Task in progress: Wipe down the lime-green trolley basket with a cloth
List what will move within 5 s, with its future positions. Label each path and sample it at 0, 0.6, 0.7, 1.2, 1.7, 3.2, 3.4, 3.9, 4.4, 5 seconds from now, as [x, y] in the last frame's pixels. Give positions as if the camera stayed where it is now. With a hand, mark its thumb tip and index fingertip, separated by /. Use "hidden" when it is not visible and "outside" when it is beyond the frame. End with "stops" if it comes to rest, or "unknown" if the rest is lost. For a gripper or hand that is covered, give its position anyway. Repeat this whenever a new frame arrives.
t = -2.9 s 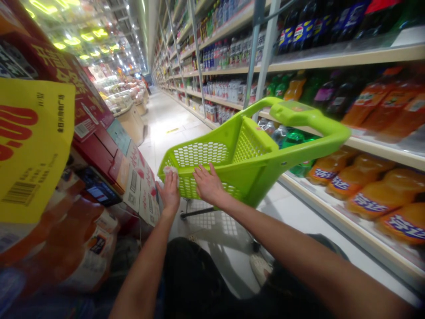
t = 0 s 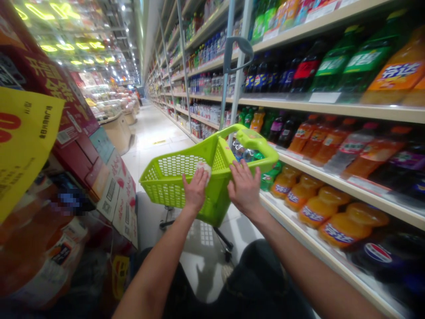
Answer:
crumpled white cloth: [204, 170] [145, 185] [148, 191] [146, 185] [170, 196] [202, 193] [204, 189] [217, 189] [228, 178] [250, 162]
left hand: [201, 183]/[208, 173] [147, 195]/[148, 185] [151, 200]/[153, 190] [150, 197]/[149, 186] [168, 206]/[173, 196] [205, 207]/[209, 198] [205, 203]/[210, 193] [217, 202]/[222, 193] [231, 192]/[237, 184] [251, 180]/[260, 172]
right hand: [230, 181]/[228, 164] [179, 198]/[173, 187] [178, 199]/[172, 188] [176, 199]/[171, 188] [180, 201]/[174, 190] [208, 199]/[203, 188] [215, 198]/[208, 185] [231, 200]/[224, 187] [246, 195]/[240, 180] [266, 192]/[262, 174]

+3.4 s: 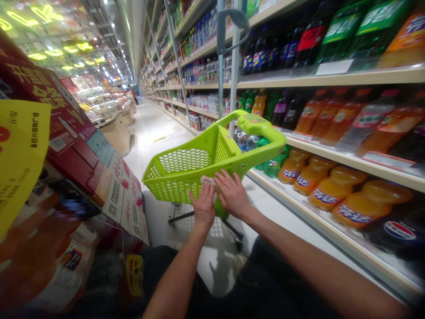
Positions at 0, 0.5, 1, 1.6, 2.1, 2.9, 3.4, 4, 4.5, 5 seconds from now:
crumpled white cloth: [208, 183] [222, 181] [233, 169] [255, 150] [237, 190] [232, 196] [204, 184] [196, 199] [224, 193] [237, 150]
left hand: [211, 197]/[214, 186] [223, 195]/[227, 185] [236, 183]/[242, 174] [257, 169]/[266, 159] [239, 204]/[248, 198] [237, 214]/[235, 191] [215, 204]/[209, 184] [205, 206]/[203, 205] [230, 208]/[233, 207] [197, 190]/[193, 173]
right hand: [221, 191]/[212, 178] [238, 192]/[229, 179] [253, 185]/[245, 170] [275, 179]/[269, 161] [279, 184]/[271, 167] [231, 184]/[232, 179] [215, 196]/[216, 187] [206, 208]/[203, 195] [235, 207]/[223, 190] [234, 167]/[225, 161]

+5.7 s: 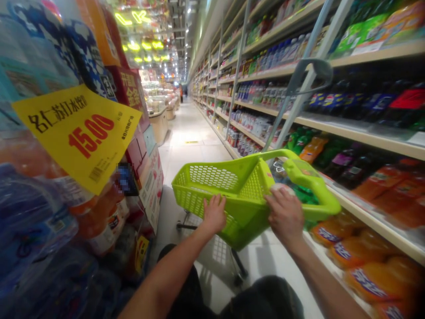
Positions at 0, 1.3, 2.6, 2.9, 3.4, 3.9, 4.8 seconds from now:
crumpled white cloth: [282, 190] [313, 191] [250, 195] [257, 194] [237, 197] [264, 198] [278, 206]
left hand: [223, 215]/[225, 198] [212, 216]/[212, 196] [208, 220]/[211, 199] [209, 221]/[210, 200] [203, 222]/[205, 202] [201, 245]/[199, 220] [220, 225]/[221, 207]
right hand: [273, 205]/[265, 198] [306, 210]/[297, 197] [253, 210]/[242, 206] [260, 211]/[250, 205] [240, 210]/[232, 203] [260, 209]/[255, 203] unknown

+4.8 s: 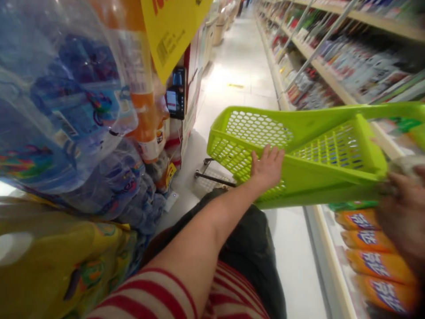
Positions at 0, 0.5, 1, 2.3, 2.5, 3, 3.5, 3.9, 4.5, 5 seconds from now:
crumpled white cloth: [398, 162] [418, 170] [344, 160] [342, 146] [346, 151] [345, 167] [317, 159] [294, 155] [286, 157] [273, 155]
left hand: [275, 166]/[281, 150] [268, 173]/[275, 150] [271, 174]/[282, 154] [280, 166]/[289, 144] [328, 166]/[347, 149] [344, 167]/[351, 154] [306, 166]/[322, 154] [283, 161]/[298, 151] [276, 163]/[293, 152] [266, 160]/[280, 149]

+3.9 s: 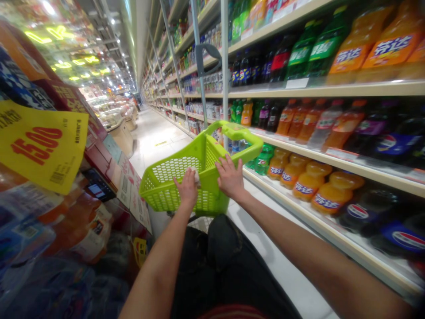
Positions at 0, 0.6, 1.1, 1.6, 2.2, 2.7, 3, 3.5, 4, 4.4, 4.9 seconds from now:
crumpled white cloth: [194, 175] [192, 179] [186, 182] [182, 184] [181, 183] [181, 183] [172, 186] [163, 189] [160, 190] stops
left hand: [192, 182]/[194, 172] [190, 186]/[192, 174] [185, 188]/[187, 177] [180, 189]/[182, 178] [178, 188]/[180, 177] [179, 188]/[181, 177] [170, 192]/[171, 181] [164, 195]/[165, 184] unknown
right hand: [219, 177]/[214, 163] [209, 184]/[204, 171] [199, 189]/[194, 177] [200, 190]/[193, 178] [198, 191]/[193, 177] [199, 191]/[193, 177] [192, 191]/[188, 178] [196, 194]/[189, 181] stops

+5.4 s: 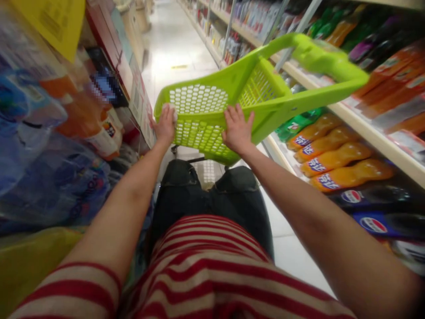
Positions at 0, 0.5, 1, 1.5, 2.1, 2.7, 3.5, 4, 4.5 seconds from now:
crumpled white cloth: [171, 113] [171, 116] [166, 114] [166, 112] [171, 124] [198, 194] [191, 183] [193, 180] [193, 139]
left hand: [170, 120]/[172, 110] [168, 120]/[171, 110] [167, 119]/[167, 109] [171, 116]/[169, 108] [169, 130]/[169, 116] [201, 192]/[202, 187] [197, 181]/[199, 182] [197, 176]/[197, 177] [195, 127]/[197, 129]
right hand: [223, 130]/[223, 109] [223, 129]/[223, 106] [218, 168]/[217, 160] [212, 184]/[208, 179] [211, 195]/[206, 192] unknown

